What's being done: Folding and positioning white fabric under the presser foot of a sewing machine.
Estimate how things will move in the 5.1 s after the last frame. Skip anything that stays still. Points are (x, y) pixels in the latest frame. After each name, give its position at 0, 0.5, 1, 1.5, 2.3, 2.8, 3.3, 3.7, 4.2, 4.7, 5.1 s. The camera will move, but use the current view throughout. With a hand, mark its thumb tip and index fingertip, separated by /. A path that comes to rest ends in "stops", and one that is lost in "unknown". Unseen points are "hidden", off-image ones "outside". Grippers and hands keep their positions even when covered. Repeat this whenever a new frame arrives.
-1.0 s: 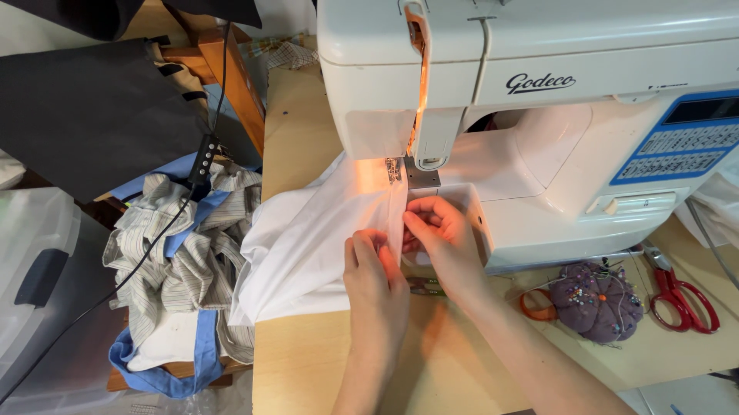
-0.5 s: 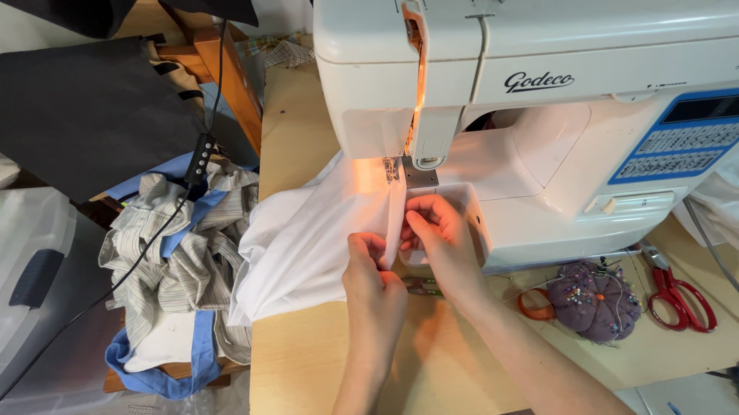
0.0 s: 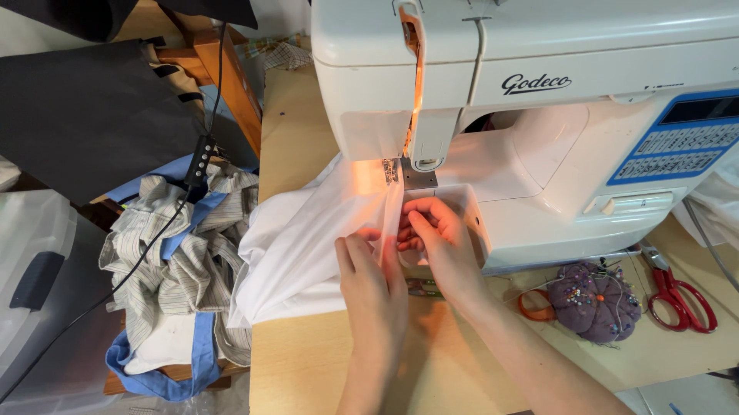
white fabric: (315, 243) (317, 244) (316, 246) (317, 247) (317, 248) (316, 249) (318, 251) (322, 248) (323, 250) (326, 254) (325, 260)
left hand: (391, 239)/(377, 236) (410, 242)/(403, 243) (411, 245)/(407, 250) (410, 244)/(412, 244) (402, 250)/(410, 270) (406, 258)/(407, 262) (397, 285)/(397, 263) (388, 286)/(404, 272) (386, 304)/(402, 270) (410, 281)/(401, 267) (404, 283)/(401, 271)
right hand: (415, 214)/(402, 213) (422, 206)/(404, 214) (426, 205)/(405, 217) (428, 203)/(403, 210) (404, 230)/(415, 208) (398, 231)/(417, 215) (407, 222)/(415, 205) (411, 218)/(411, 207) stops

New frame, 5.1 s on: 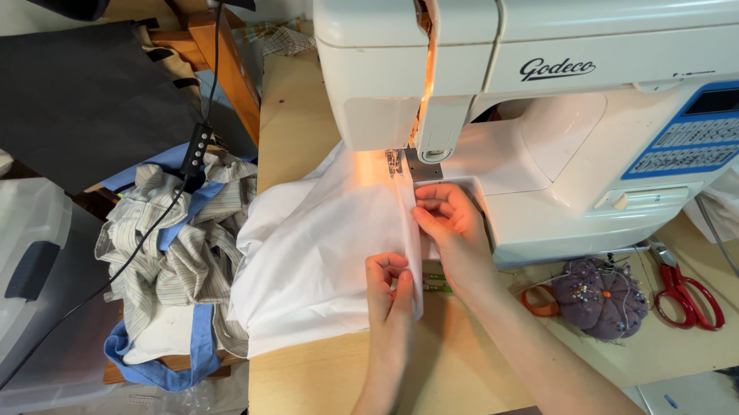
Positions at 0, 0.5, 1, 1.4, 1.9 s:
right hand: (420, 211)/(419, 196) (416, 212)/(419, 210) (410, 235)/(420, 241) (410, 235)/(421, 242) (427, 203)/(418, 199)

